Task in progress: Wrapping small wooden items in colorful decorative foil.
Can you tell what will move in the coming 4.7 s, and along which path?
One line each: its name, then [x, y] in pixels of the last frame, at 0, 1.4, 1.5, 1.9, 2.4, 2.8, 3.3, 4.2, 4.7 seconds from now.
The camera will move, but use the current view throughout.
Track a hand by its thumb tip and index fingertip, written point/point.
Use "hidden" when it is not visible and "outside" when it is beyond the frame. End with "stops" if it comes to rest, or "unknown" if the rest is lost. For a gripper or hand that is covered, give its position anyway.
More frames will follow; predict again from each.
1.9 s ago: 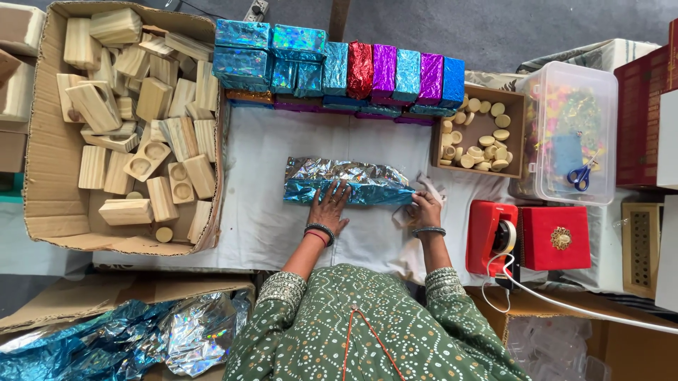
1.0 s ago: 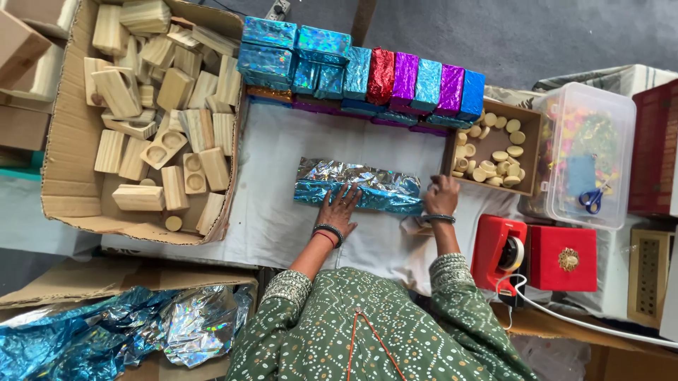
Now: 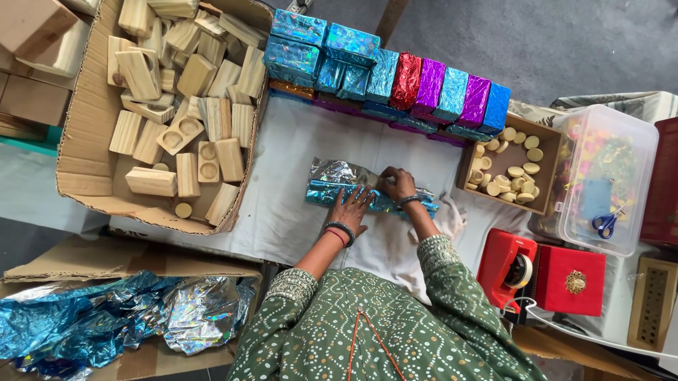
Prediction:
left hand: [366, 228]/[373, 192] [364, 225]/[370, 194] [363, 223]/[368, 193] [358, 204]/[363, 187] [353, 172]/[353, 174] [323, 181]/[329, 170] [326, 179]/[343, 167] [306, 166]/[309, 158] [314, 173]/[320, 171]
right hand: [382, 180]/[382, 175] [379, 197]/[376, 193] stops

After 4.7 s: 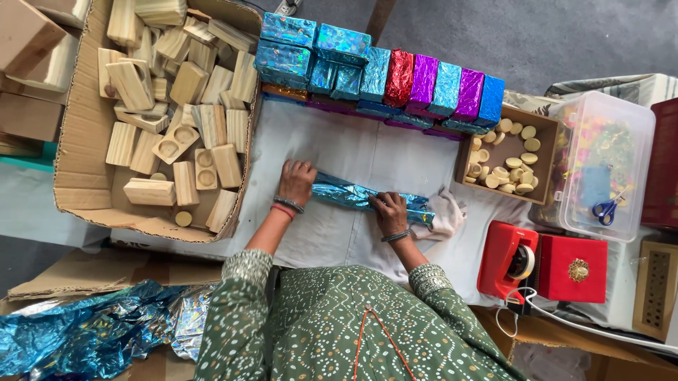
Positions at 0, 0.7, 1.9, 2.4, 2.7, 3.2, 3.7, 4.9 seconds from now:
pale pinkish-white rag: [445, 216] [445, 216] [445, 216] [445, 216] [445, 216] [445, 216] [445, 216] [476, 236]
left hand: [307, 178]/[312, 176] [355, 221]/[365, 203] [351, 216]/[363, 198] stops
right hand: [373, 203]/[369, 195] [370, 202]/[369, 198] [381, 219]/[372, 203] [400, 217]/[407, 204] [435, 218]/[439, 215] [434, 207]/[438, 203] [422, 219]/[421, 214] [411, 212]/[411, 207]

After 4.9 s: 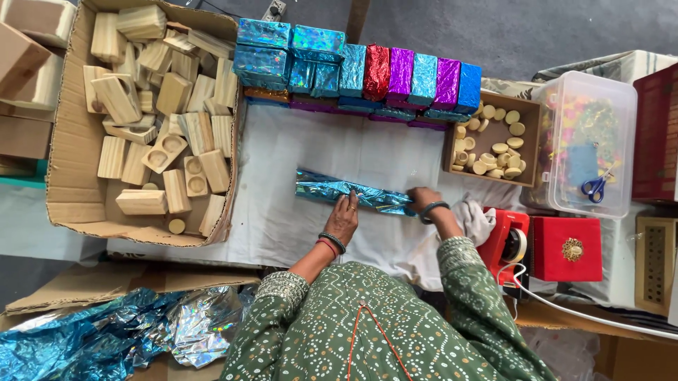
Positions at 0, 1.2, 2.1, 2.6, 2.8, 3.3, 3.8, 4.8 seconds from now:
left hand: [350, 214]/[354, 196] [335, 204]/[334, 189] [291, 185]/[295, 182] [344, 197]/[352, 184] [344, 200]/[349, 186] [326, 193]/[325, 193] [329, 193]/[326, 197] [320, 180]/[314, 177]
right hand: [408, 205]/[408, 199] [351, 197]/[347, 183] [352, 198]/[343, 189] [358, 208]/[349, 197] [377, 217]/[371, 210] [357, 180]/[357, 174] [343, 187]/[344, 175] [345, 192]/[345, 173]

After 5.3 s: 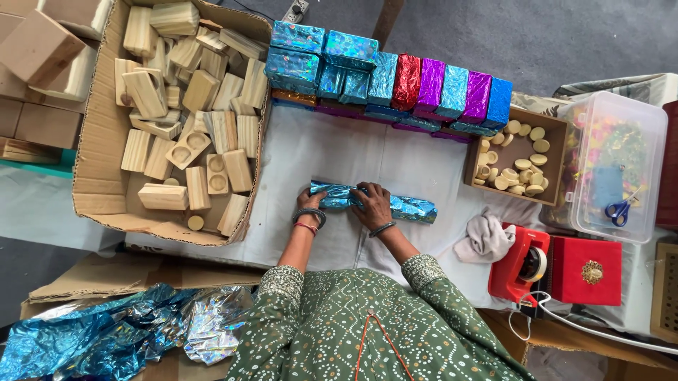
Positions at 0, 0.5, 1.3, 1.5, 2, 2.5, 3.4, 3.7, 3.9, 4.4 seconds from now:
blue foil sheet wrapped around a block: [372, 201] [371, 202] [372, 201] [373, 203] [372, 203] [373, 203] [375, 203] [376, 205] [378, 204] [387, 206]
left hand: [326, 190]/[321, 186] [332, 201]/[311, 180] [334, 196]/[315, 176] [330, 192]/[324, 183] [331, 196]/[316, 182] [326, 192]/[321, 189] [328, 193]/[323, 191] [335, 194]/[328, 191] [336, 192]/[328, 189] [350, 197]/[347, 192]
right hand: [353, 207]/[351, 189] [351, 203]/[352, 196] [351, 203]/[354, 192] [351, 201]/[354, 190] [350, 202]/[351, 188] [348, 203]/[352, 191] [351, 206]/[352, 195] [351, 200]/[353, 191] [360, 201]/[362, 188] [366, 212]/[366, 199]

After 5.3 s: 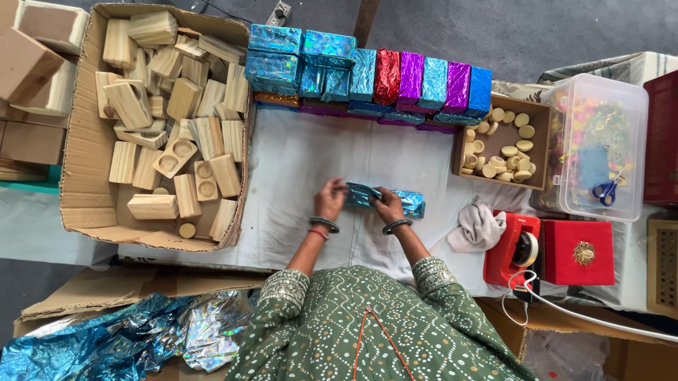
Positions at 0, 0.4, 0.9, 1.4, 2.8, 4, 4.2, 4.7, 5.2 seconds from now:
left hand: [342, 193]/[342, 177] [364, 216]/[356, 172] [369, 208]/[368, 177] [358, 205]/[357, 182] [370, 205]/[360, 179] [369, 205]/[362, 177] stops
right hand: [369, 198]/[370, 191] [368, 197]/[369, 191] [376, 199]/[381, 192] [367, 215]/[361, 204] [390, 206]/[388, 199] [389, 197]/[390, 180] [396, 202]/[393, 200] [387, 209]/[392, 196] [391, 203]/[393, 193]

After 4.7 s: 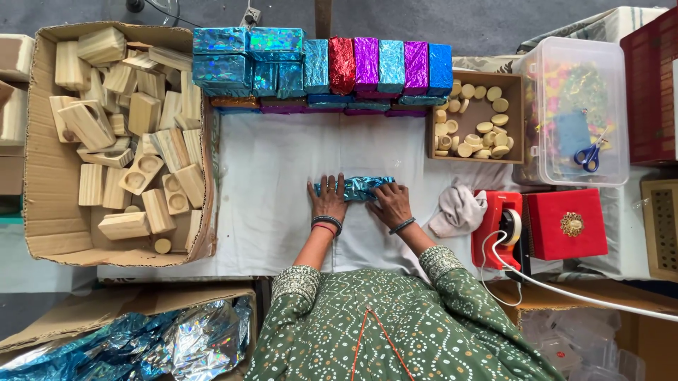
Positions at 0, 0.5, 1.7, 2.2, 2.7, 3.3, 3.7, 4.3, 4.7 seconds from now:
right hand: [369, 202]/[372, 189] [371, 196]/[372, 186] [371, 196]/[369, 190] [369, 192]/[371, 188] [374, 188]/[379, 181] [377, 183]/[386, 179] [369, 182]/[378, 181] [352, 186]/[358, 183] [360, 185]/[354, 181]

